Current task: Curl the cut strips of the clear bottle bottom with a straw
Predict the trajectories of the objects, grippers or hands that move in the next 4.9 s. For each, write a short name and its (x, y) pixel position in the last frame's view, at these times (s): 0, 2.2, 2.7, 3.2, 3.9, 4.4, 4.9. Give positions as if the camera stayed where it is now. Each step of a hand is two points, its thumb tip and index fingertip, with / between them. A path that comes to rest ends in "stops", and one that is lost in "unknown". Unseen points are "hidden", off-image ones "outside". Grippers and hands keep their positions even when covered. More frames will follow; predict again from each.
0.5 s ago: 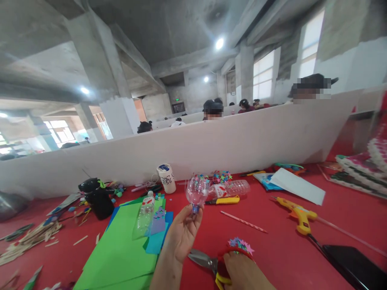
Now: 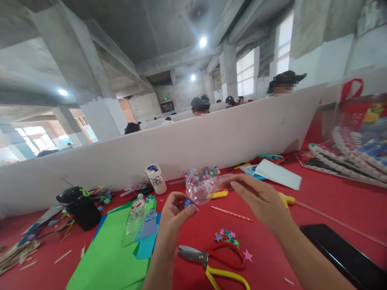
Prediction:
left hand: (195, 205)/(187, 201) (203, 203)/(194, 196) (205, 200)/(195, 195) (203, 201)/(193, 198) (208, 206)/(198, 203) stops

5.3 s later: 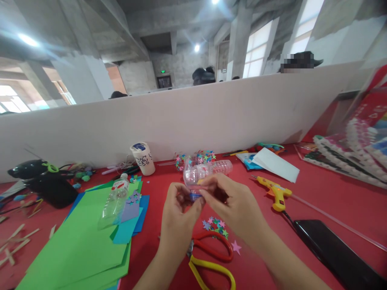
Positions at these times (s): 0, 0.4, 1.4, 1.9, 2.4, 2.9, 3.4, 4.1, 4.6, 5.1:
right hand: (204, 191)/(201, 192) (206, 189)/(203, 188) (205, 187)/(203, 183) (204, 190)/(203, 192) (204, 192)/(202, 195) (206, 189)/(204, 187) (211, 188)/(206, 189) (209, 189)/(208, 191) (203, 195)/(206, 198) (206, 193)/(206, 193)

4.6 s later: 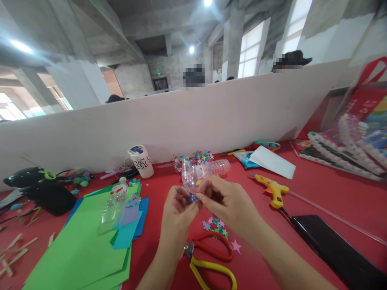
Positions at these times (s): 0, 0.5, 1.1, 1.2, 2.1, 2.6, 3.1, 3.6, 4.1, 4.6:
clear cut bottle piece with blue neck: (194, 179) (194, 179) (187, 173) (191, 173) (199, 178) (199, 177) (199, 177) (202, 179) stops
left hand: (201, 200)/(188, 199) (200, 198)/(187, 198) (193, 196)/(180, 189) (197, 194)/(184, 189) (204, 197)/(192, 195) stops
right hand: (200, 196)/(203, 199) (203, 194)/(203, 194) (203, 193)/(205, 197) (208, 191)/(208, 196) (207, 194)/(207, 201) (209, 190)/(207, 193) (215, 185)/(209, 185) (213, 185)/(212, 184) (222, 177)/(219, 173) (214, 187)/(209, 190)

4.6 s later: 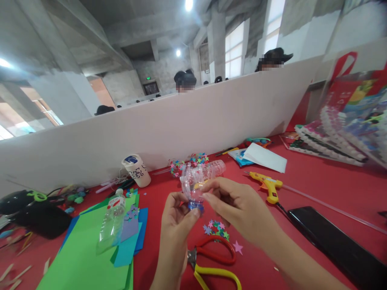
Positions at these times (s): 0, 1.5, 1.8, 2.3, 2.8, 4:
right hand: (208, 195)/(203, 199) (206, 195)/(205, 194) (207, 194)/(203, 194) (205, 200)/(202, 204) (204, 201)/(201, 210) (201, 200)/(198, 204)

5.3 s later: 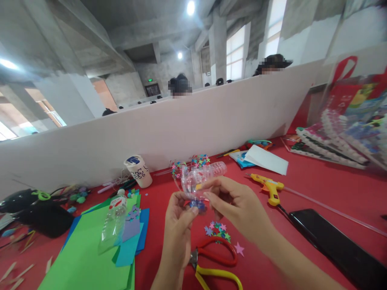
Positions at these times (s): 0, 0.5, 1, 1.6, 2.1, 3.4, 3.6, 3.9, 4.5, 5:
clear cut bottle piece with blue neck: (195, 186) (195, 188) (196, 187) (194, 186) (195, 187) (194, 186) (194, 185) (191, 182) (190, 177) (196, 185)
right hand: (208, 194)/(202, 194) (205, 198)/(204, 205) (205, 199)/(201, 205) (210, 194)/(205, 192) (207, 198)/(202, 199) (203, 199)/(200, 206) (204, 198)/(201, 202) (202, 204)/(200, 205) (211, 206)/(209, 214) (208, 195)/(201, 194)

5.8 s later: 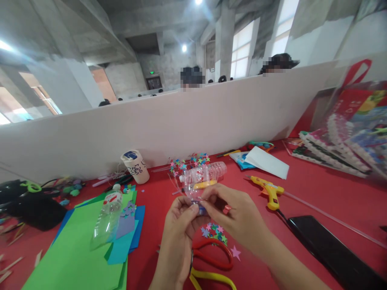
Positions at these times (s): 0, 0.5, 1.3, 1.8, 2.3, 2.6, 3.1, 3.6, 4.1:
right hand: (206, 202)/(205, 207) (205, 204)/(203, 212) (210, 202)/(208, 205) (210, 205)/(208, 210) (208, 200)/(199, 197) (208, 201)/(199, 197) (209, 198)/(203, 194) (209, 198)/(202, 194) (210, 202)/(202, 198)

